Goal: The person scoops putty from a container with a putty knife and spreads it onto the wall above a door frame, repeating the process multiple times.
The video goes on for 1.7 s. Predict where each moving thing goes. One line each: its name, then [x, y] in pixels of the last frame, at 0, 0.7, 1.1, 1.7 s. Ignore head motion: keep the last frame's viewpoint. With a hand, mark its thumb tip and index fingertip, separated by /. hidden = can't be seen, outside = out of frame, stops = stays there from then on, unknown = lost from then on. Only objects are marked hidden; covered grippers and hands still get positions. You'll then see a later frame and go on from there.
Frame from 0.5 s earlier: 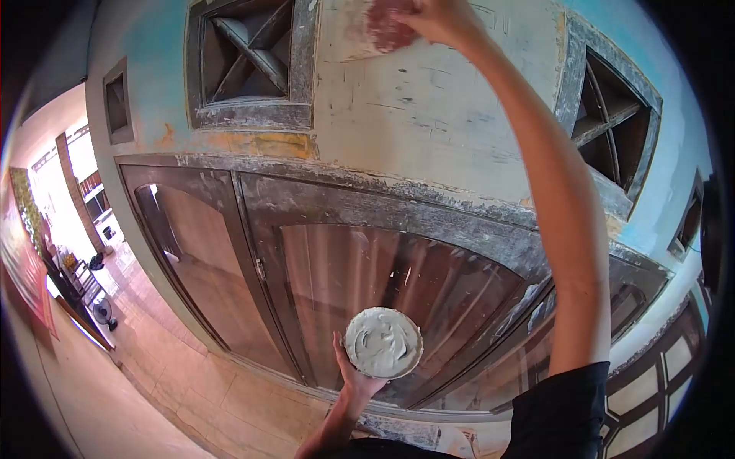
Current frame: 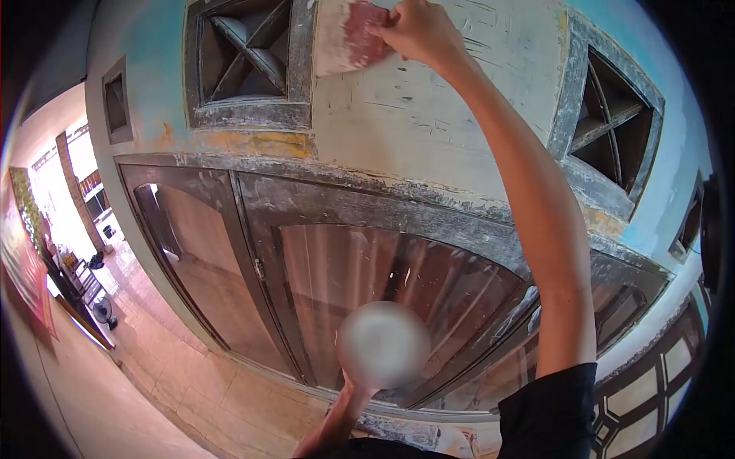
red putty knife: [351, 37] [431, 65] [423, 26] [473, 31]
round putty container: [382, 345] [381, 345] [384, 341] [397, 343]
right hand: [379, 26]/[409, 34] [450, 63]/[472, 75] [455, 22]/[477, 34] [498, 24]/[517, 40]

